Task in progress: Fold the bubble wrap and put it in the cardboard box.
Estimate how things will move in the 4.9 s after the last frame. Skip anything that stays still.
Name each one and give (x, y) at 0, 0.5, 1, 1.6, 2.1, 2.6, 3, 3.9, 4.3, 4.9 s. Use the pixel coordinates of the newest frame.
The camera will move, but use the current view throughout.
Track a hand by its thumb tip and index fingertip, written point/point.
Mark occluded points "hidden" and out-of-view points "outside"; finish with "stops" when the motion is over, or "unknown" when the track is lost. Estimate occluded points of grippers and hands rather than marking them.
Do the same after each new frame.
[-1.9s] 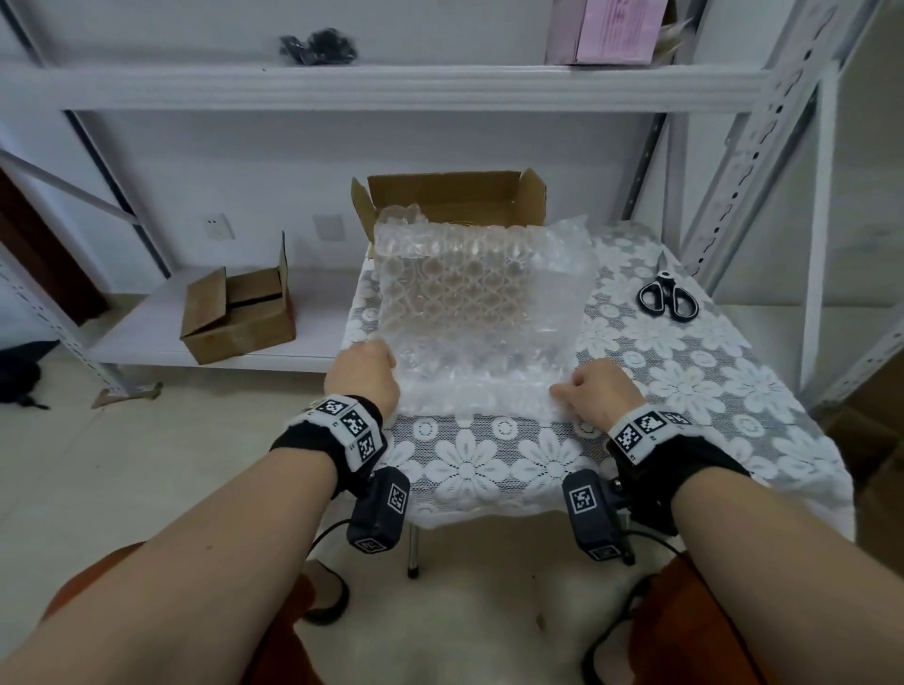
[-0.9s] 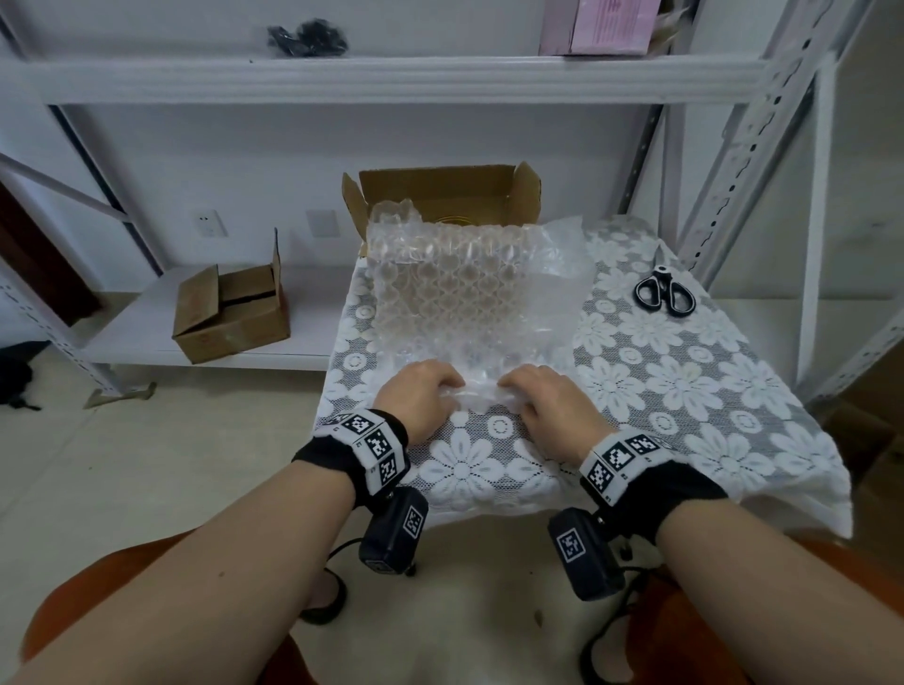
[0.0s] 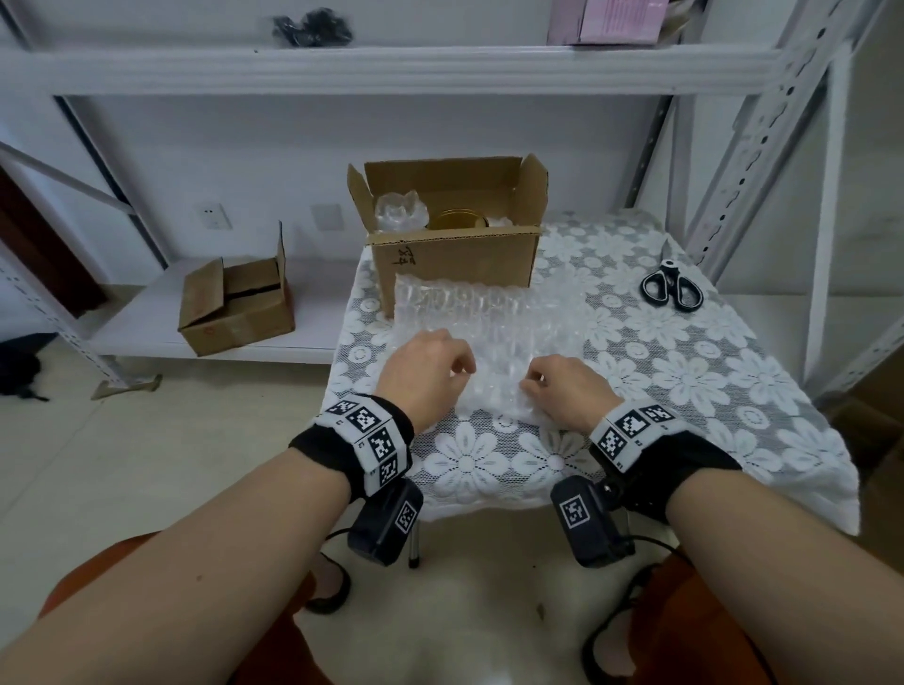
clear bubble wrap sheet: (483, 347) (486, 345) (484, 364) (488, 377) (486, 377) (478, 379) (478, 384) (481, 391) (472, 382) (484, 363)
left hand: (469, 366)/(470, 360) (465, 391)/(472, 362) (463, 378)/(460, 371) (476, 399)/(479, 370) (467, 409)/(474, 376) (467, 405)/(470, 371) (456, 411)/(467, 382) (476, 398)/(473, 374) (453, 377)/(460, 354) (447, 389)/(464, 323)
right hand: (523, 378)/(528, 388) (503, 402)/(488, 376) (506, 386)/(489, 371) (504, 383)/(492, 379) (503, 373)/(500, 363) (495, 414)/(489, 374) (505, 415)/(488, 388) (494, 390)/(501, 375) (507, 404)/(487, 377) (509, 397)/(499, 321)

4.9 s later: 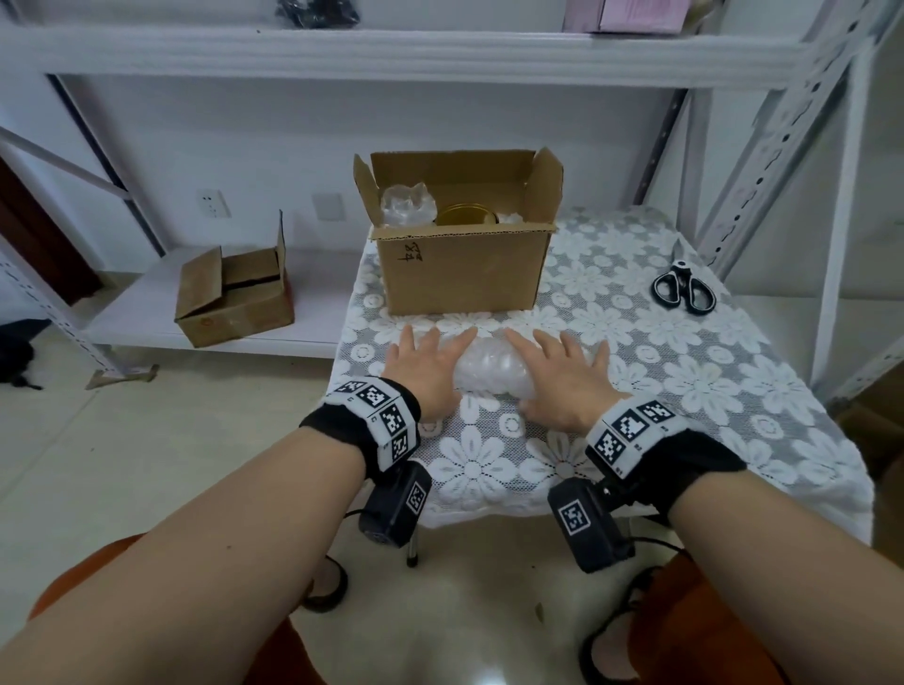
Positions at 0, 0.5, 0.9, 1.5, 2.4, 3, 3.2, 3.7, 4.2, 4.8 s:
clear bubble wrap sheet: (490, 366) (491, 362) (499, 186) (465, 185) (459, 198) (463, 203) (468, 200) (463, 197) stops
left hand: (452, 392)/(471, 324) (456, 368)/(463, 340) (445, 197)/(460, 125) (417, 204)/(448, 131) (469, 225)/(458, 186) (464, 220)/(462, 195) (474, 221)/(465, 187) (460, 203)/(444, 185) (447, 186)/(447, 165) (433, 218)/(452, 191)
right hand: (516, 402)/(507, 323) (520, 394)/(517, 368) (527, 223)/(525, 174) (504, 197)/(487, 150) (490, 208)/(482, 190) (477, 225)/(475, 210) (480, 225)/(479, 217) (466, 202)/(470, 175) (481, 198)/(479, 174) (474, 209)/(470, 185)

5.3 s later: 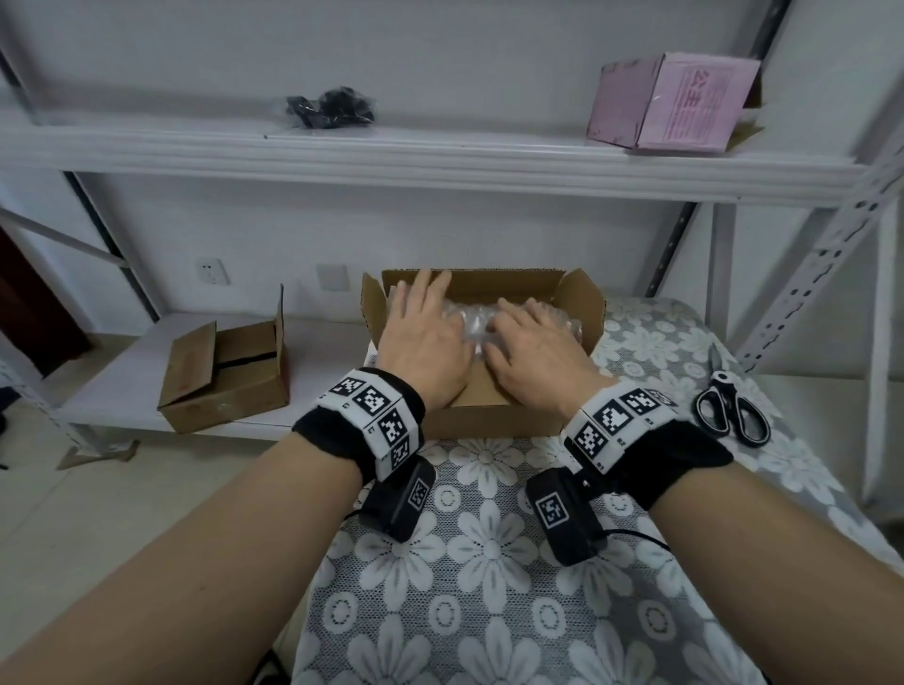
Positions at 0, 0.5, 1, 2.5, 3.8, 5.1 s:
clear bubble wrap sheet: (479, 323) (476, 324) (486, 327) (433, 325) (470, 326) (500, 326)
left hand: (475, 333)/(455, 322) (476, 345)/(473, 309) (486, 348)/(483, 300) (422, 364)/(391, 303) (469, 362)/(460, 310) (539, 384)/(529, 328)
right hand: (481, 342)/(485, 328) (480, 346)/(481, 326) (487, 353)/(488, 334) (441, 391)/(427, 280) (465, 333)/(460, 297) (541, 289)/(533, 258)

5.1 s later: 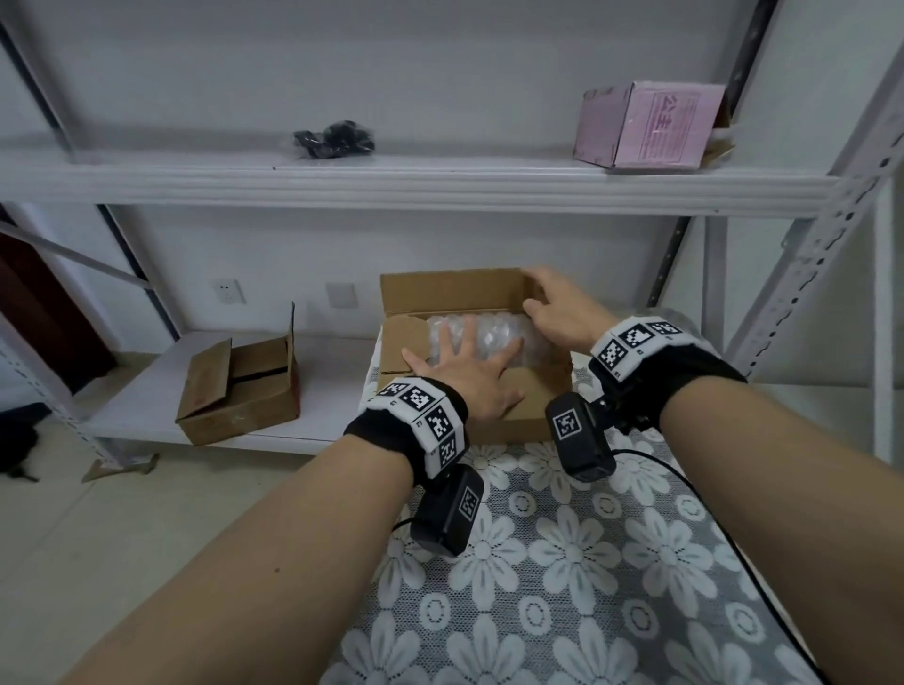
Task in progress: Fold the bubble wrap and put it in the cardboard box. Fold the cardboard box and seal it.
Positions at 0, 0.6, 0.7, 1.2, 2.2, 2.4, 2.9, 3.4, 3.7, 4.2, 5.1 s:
clear bubble wrap sheet: (487, 336) (481, 336) (482, 336) (480, 338) (462, 322) (462, 322) (462, 322) (462, 322) (462, 322) hidden hidden
left hand: (525, 390)/(516, 338) (527, 387)/(515, 338) (536, 400)/(516, 341) (474, 413)/(492, 336) (437, 335)/(405, 294) (436, 342)/(431, 319) (447, 363)/(470, 335) (461, 373)/(492, 335) (465, 373)/(487, 342) (483, 379)/(454, 313) (486, 374)/(459, 310)
right hand: (526, 301)/(520, 272) (533, 343)/(517, 335) (530, 350)/(515, 334) (499, 375)/(513, 337) (531, 326)/(552, 281) (524, 337)/(523, 314) (516, 346)/(508, 345) (509, 323)/(507, 311) (491, 315)/(482, 277) (494, 333)/(484, 325) (484, 343)/(478, 325)

